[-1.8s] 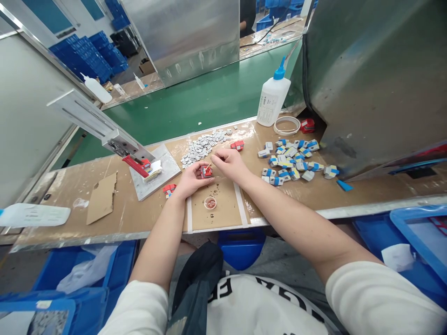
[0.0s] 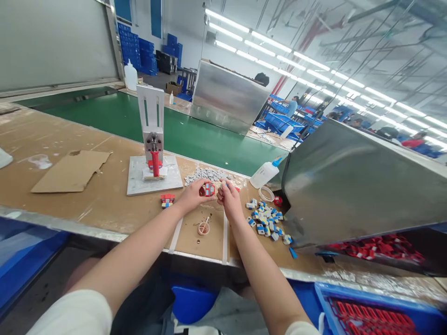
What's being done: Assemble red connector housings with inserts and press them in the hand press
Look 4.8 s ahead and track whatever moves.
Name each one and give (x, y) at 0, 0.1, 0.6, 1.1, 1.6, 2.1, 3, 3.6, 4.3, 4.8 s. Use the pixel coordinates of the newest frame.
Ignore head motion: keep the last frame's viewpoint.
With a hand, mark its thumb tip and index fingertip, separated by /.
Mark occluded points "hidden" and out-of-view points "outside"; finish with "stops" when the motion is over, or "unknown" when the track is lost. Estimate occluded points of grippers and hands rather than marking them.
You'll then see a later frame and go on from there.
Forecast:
red connector housing: (207, 189) (208, 189) (210, 191) (199, 179) (124, 179) (134, 173) (153, 164) (156, 166) (157, 166) (154, 162)
white and blue insert: (221, 192) (221, 191) (214, 192) (200, 182) (118, 184) (130, 177) hidden hidden hidden hidden
red hand press lever: (156, 164) (156, 164) (156, 164) (156, 164) (156, 166) (154, 108) (154, 108) (156, 155) (158, 171) (155, 163)
left hand: (217, 198)/(212, 186) (217, 197)/(212, 185) (212, 196)/(215, 182) (201, 189)/(203, 172) (126, 180)/(122, 172) (122, 164)/(131, 163) (157, 168)/(155, 159) (160, 171)/(159, 165) (161, 171)/(161, 165) (144, 169)/(147, 161)
right hand: (222, 182)/(220, 181) (221, 184)/(219, 181) (215, 190)/(210, 184) unknown

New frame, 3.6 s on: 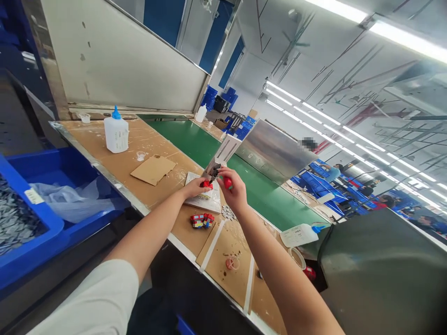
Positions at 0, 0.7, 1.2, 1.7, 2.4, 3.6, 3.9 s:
red connector housing: (266, 237) (266, 237) (266, 237) (266, 237) (249, 222) (243, 227) (242, 233)
thin wooden applicator stick: (234, 260) (234, 260) (234, 260) (234, 260) (232, 251) (247, 257) (258, 242)
red hand press lever: (227, 181) (213, 191) (214, 184) stops
left hand: (212, 191)/(211, 185) (212, 191)/(212, 186) (203, 185)/(206, 179) (253, 231)/(250, 230) (263, 223)/(255, 221) (254, 219)/(246, 226) (254, 224)/(243, 234)
right hand: (219, 179)/(217, 177) (216, 199)/(205, 190) (271, 226)/(263, 217) (262, 273)/(261, 267) (239, 247)/(242, 255) (257, 252)/(262, 265) (271, 242)/(271, 257)

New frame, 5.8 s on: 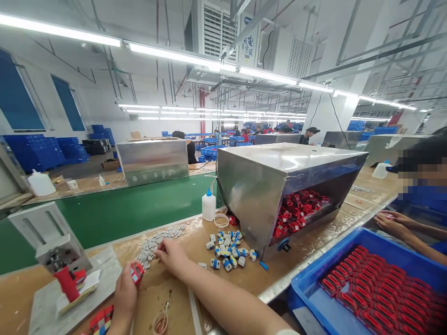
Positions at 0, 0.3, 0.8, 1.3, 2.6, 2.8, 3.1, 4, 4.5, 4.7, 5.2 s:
red connector housing: (137, 272) (143, 270) (145, 268) (149, 276) (155, 276) (154, 276) (154, 280) (153, 285) (153, 284) (154, 283) (155, 277)
small flat gray piece: (156, 251) (160, 258) (159, 257) (158, 267) hidden hidden hidden hidden hidden hidden hidden
left hand: (130, 261)/(140, 264) (136, 259)/(145, 265) (139, 256)/(147, 264) (145, 260)/(150, 271) (150, 266)/(156, 271) (149, 266)/(156, 272) (150, 266)/(156, 275) (147, 278)/(156, 278) (147, 276)/(156, 280) (149, 275)/(157, 279) (151, 268)/(156, 275)
right hand: (153, 255)/(156, 255) (158, 262)/(158, 261) (156, 260)/(157, 258) (157, 267)/(160, 266) (156, 277)/(159, 279) (155, 277)/(158, 279) (154, 280)/(159, 286) (158, 286)/(162, 292) (156, 287)/(161, 294) (157, 286)/(161, 293) (157, 279)/(164, 286)

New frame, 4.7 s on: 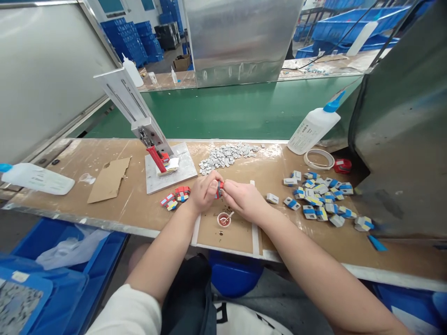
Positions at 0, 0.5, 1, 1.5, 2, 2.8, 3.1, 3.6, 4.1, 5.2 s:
red connector housing: (219, 188) (220, 183) (220, 182) (222, 178) (221, 181) (221, 181) (217, 182) (221, 177) (221, 179) (215, 172)
left hand: (216, 181)/(222, 185) (218, 174)/(221, 181) (219, 172)/(221, 181) (215, 170)/(222, 171) (221, 185)/(221, 176) (222, 184)/(221, 179) (218, 180)/(220, 175) (225, 181)/(225, 173) (227, 183)/(226, 177) (221, 174)/(216, 167)
right hand: (222, 192)/(225, 198) (223, 186)/(228, 194) (221, 188)/(224, 192) (224, 182)/(226, 169) (224, 189)/(218, 163) (225, 187)/(217, 166) (225, 186)/(224, 189) (225, 183)/(226, 190) (225, 185)/(225, 192) (226, 185)/(214, 178)

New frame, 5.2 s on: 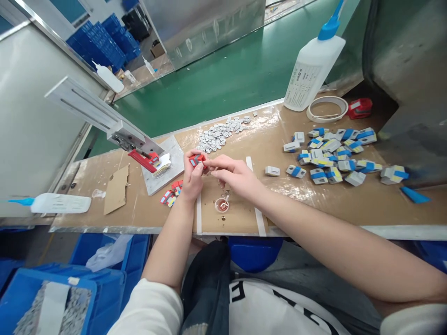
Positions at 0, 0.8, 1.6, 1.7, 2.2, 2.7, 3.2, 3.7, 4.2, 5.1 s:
red connector housing: (198, 161) (200, 164) (209, 173) (211, 167) (213, 169) (214, 168) (213, 168) (215, 167) (223, 167) (207, 162)
left hand: (203, 162)/(199, 155) (199, 150)/(206, 153) (200, 152)/(209, 164) (208, 159)/(205, 162) (206, 170)/(204, 170) (211, 172)/(208, 176) (210, 172)/(206, 175) (212, 172)/(207, 176) (223, 172)/(222, 152) (213, 169)/(212, 153)
right hand: (213, 172)/(199, 167) (213, 166)/(206, 157) (210, 178)/(207, 169) (209, 176)/(207, 167) (208, 166)/(202, 165) (209, 167)/(203, 166) (208, 165)/(202, 161) (209, 162)/(203, 163) (217, 147)/(207, 156) (219, 203)/(236, 202)

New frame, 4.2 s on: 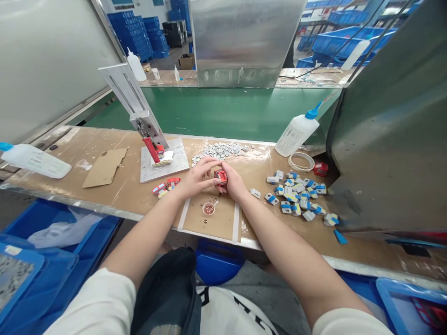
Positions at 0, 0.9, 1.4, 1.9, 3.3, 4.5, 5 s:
red connector housing: (221, 177) (207, 169) (209, 174) (212, 177) stops
thin wooden applicator stick: (213, 205) (211, 205) (209, 207) (222, 174) (209, 207) (221, 178) (220, 178)
left hand: (220, 180)/(224, 164) (211, 177)/(213, 163) (215, 183)/(217, 170) (218, 188)/(217, 174) stops
right hand: (223, 159)/(209, 164) (208, 205)/(223, 208) (207, 206)/(219, 210) (226, 166)/(237, 178) (209, 206)/(221, 206) (224, 169)/(234, 179) (221, 169)/(232, 180)

